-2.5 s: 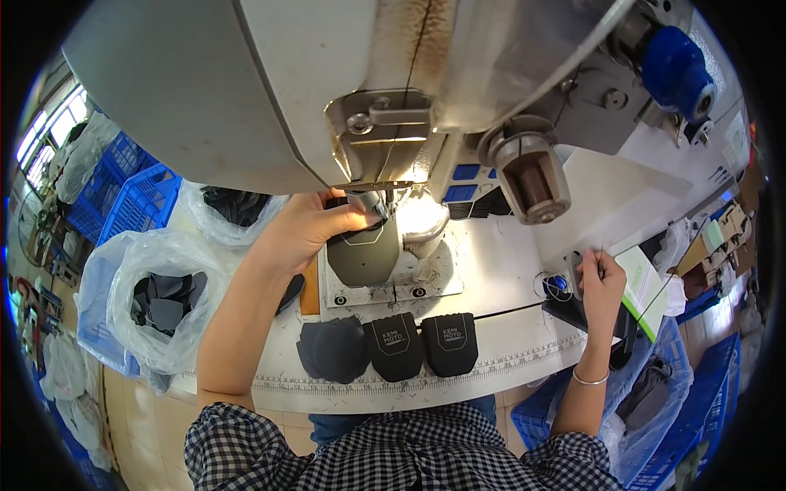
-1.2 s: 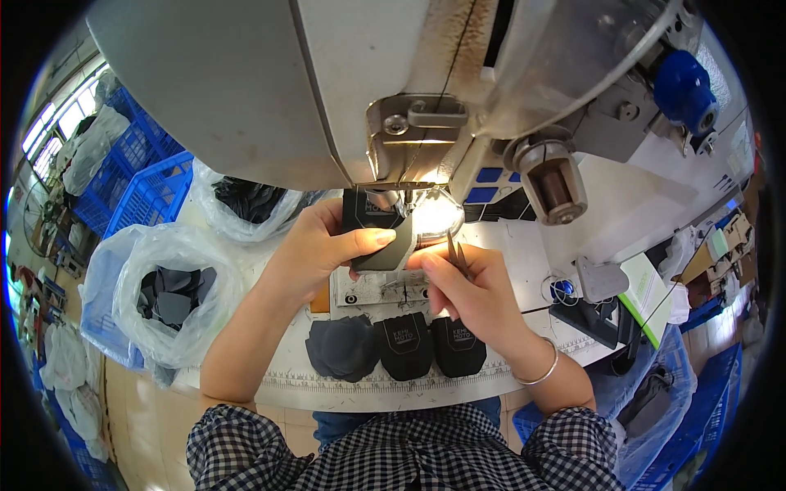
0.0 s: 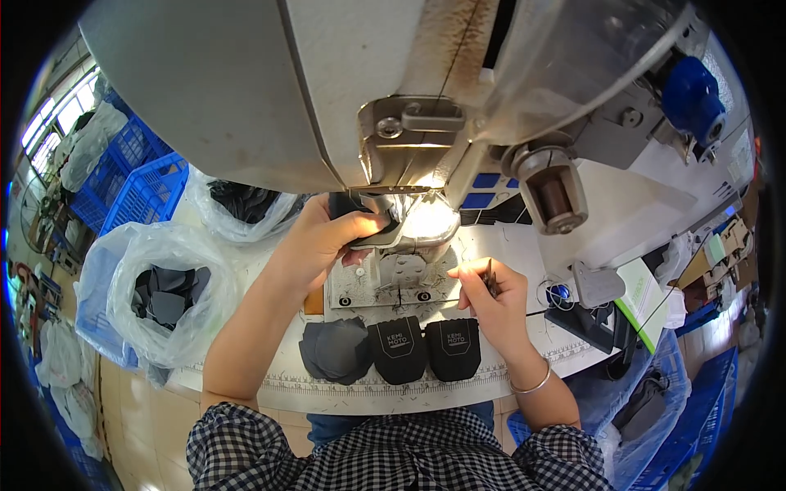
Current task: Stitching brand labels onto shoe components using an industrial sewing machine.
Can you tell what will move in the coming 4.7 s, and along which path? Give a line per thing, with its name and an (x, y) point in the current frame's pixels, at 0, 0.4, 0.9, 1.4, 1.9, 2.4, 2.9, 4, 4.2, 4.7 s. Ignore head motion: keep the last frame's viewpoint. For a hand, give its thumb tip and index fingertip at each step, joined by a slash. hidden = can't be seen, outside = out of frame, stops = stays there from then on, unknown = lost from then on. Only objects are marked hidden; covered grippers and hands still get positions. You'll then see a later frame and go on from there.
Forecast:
black shoe tongue piece with KEMI MOTO logo: (364, 217) (364, 220) (362, 222) (361, 216) (361, 217) (356, 228) (352, 217) (356, 237) (359, 242) (369, 241)
metal thread snips: (490, 280) (487, 278) (482, 279) (481, 279) (482, 279) (480, 278) (481, 278) (486, 276) (479, 280) (441, 260)
left hand: (376, 223)/(381, 217) (379, 221)/(382, 217) (388, 229)/(379, 224) (374, 217)/(377, 207) (373, 214)/(378, 200) (382, 236)/(380, 224) (384, 220)/(381, 218) (393, 248)/(392, 262) (323, 202)/(355, 207) (388, 232)/(390, 226)
right hand: (464, 274)/(454, 278) (461, 274)/(452, 278) (458, 276)/(449, 281) (458, 276)/(448, 284) (457, 276)/(448, 283) (456, 278)/(447, 284) (456, 277)/(447, 284) (461, 275)/(452, 281) (447, 277)/(435, 281) (408, 266)/(396, 281)

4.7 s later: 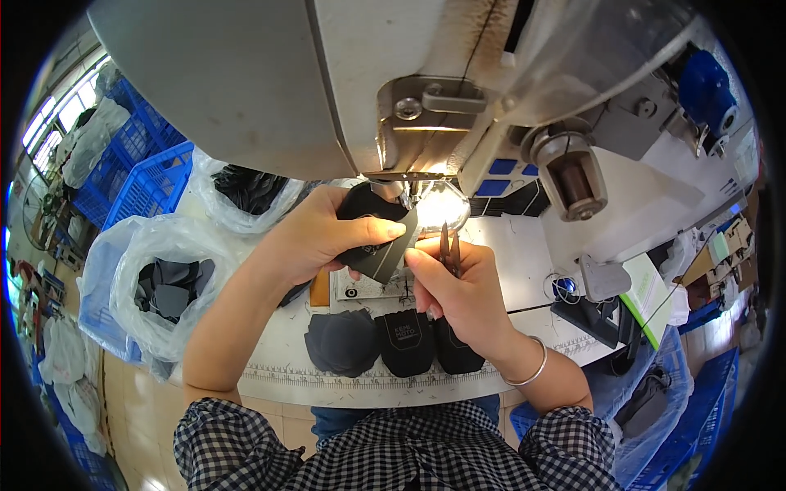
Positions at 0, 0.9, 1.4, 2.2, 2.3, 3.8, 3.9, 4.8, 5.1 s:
black shoe tongue piece with KEMI MOTO logo: (376, 232) (371, 228) (378, 225) (378, 218) (376, 211) (375, 209) (376, 210) (367, 208) (366, 208)
metal thread snips: (450, 252) (488, 266) (493, 266) (496, 266) (495, 267) (596, 279) (596, 279) (590, 305) (586, 306)
left hand: (395, 222)/(397, 217) (388, 213)/(392, 198) (397, 222)/(395, 221) (396, 225)/(393, 224) (393, 216)/(392, 215) (388, 209)/(389, 199) (388, 209)/(390, 201) (381, 187)/(386, 198) (383, 185)/(388, 197)
right hand: (415, 257)/(404, 273) (460, 269)/(447, 276) (466, 268)/(453, 274) (469, 268)/(454, 273) (470, 268)/(455, 273) (590, 281)/(598, 288) (590, 281)/(598, 289) (578, 283)/(584, 304) (573, 285)/(580, 304)

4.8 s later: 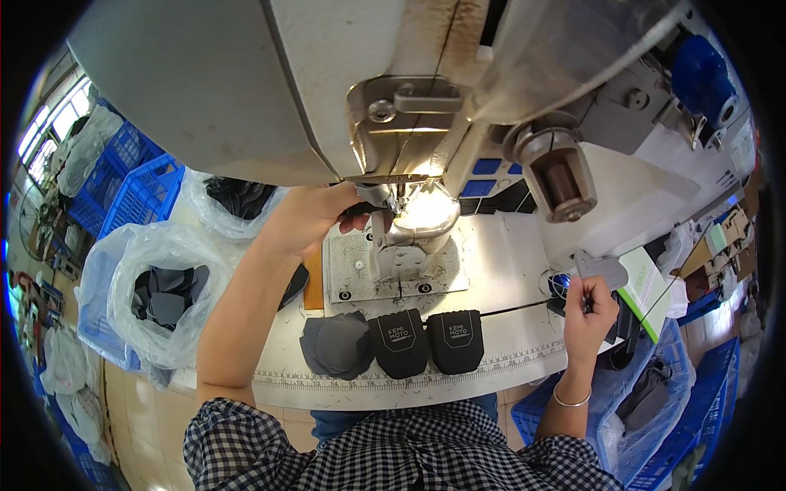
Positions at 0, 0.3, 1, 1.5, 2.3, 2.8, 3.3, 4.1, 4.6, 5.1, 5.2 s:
black shoe tongue piece with KEMI MOTO logo: (356, 210) (355, 209) (281, 216) (369, 364) (278, 280) (285, 283) stops
black shoe tongue piece with KEMI MOTO logo: (454, 339) (454, 339) (454, 339) (454, 339) (454, 339) (454, 339) (497, 312) (422, 346) (430, 335) (428, 343) (427, 344)
gray fabric backing piece: (336, 344) (336, 344) (336, 344) (336, 344) (336, 344) (336, 344) (332, 341) (388, 343) (382, 340) stops
metal thread snips: (587, 301) (583, 302) (529, 298) (442, 335) (504, 324) (485, 338) (534, 306) (500, 334) (503, 337) (497, 349) (497, 351)
left hand: (370, 188)/(376, 199) (372, 187)/(378, 198) (308, 217)/(309, 218) (362, 351)/(379, 342) (276, 272)/(268, 270) (351, 350)/(346, 321) (332, 318)/(325, 313) (410, 332)/(418, 321) (413, 350)/(413, 337) (412, 349)/(402, 345) (408, 351)/(400, 347)
right hand: (574, 279)/(581, 300) (569, 281)/(576, 300) (521, 302)/(531, 289) (440, 346)/(438, 313) (490, 331)/(493, 306) (475, 345)/(484, 310) (509, 304)/(517, 284) (450, 342)/(461, 330) (452, 340)/(469, 336) (443, 353)/(463, 348) (441, 354)/(463, 350)

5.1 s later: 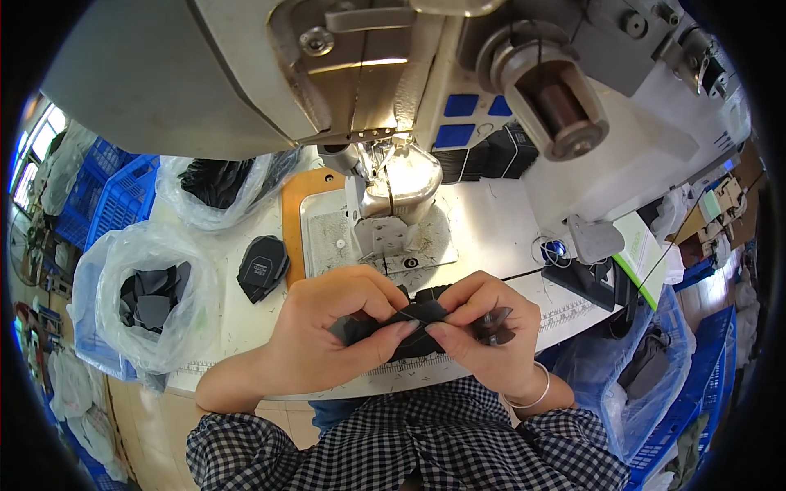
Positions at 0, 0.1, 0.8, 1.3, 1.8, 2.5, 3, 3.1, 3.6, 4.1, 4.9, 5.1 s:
black shoe tongue piece with KEMI MOTO logo: (415, 324) (413, 324) (414, 322) (366, 287) (327, 229) (332, 221) (334, 220) (333, 220) (333, 219) (337, 206) (336, 213) (339, 215)
metal thread snips: (491, 325) (492, 327) (495, 326) (447, 273) (429, 222) (425, 221) (424, 220) (423, 219) (425, 222) (429, 216) (582, 233) (581, 234)
left hand: (398, 331)/(387, 328) (395, 333)/(385, 330) (410, 316)/(404, 311) (380, 269)/(369, 269) (353, 199)/(363, 195) (355, 190)/(358, 185) (356, 191)/(357, 184) (352, 191)/(354, 182) (354, 192)/(357, 181) (350, 177)/(360, 163) (349, 186)/(355, 175) (350, 188)/(355, 177)
right hand: (433, 333)/(455, 326) (432, 334)/(454, 328) (432, 333)/(456, 317) (405, 282)/(418, 294) (387, 235)/(385, 257) (387, 227)/(385, 252) (386, 225)/(385, 253) (386, 224)/(384, 252) (385, 230)/(384, 258) (391, 222)/(387, 248) (574, 237)/(586, 244) (576, 239)/(585, 243)

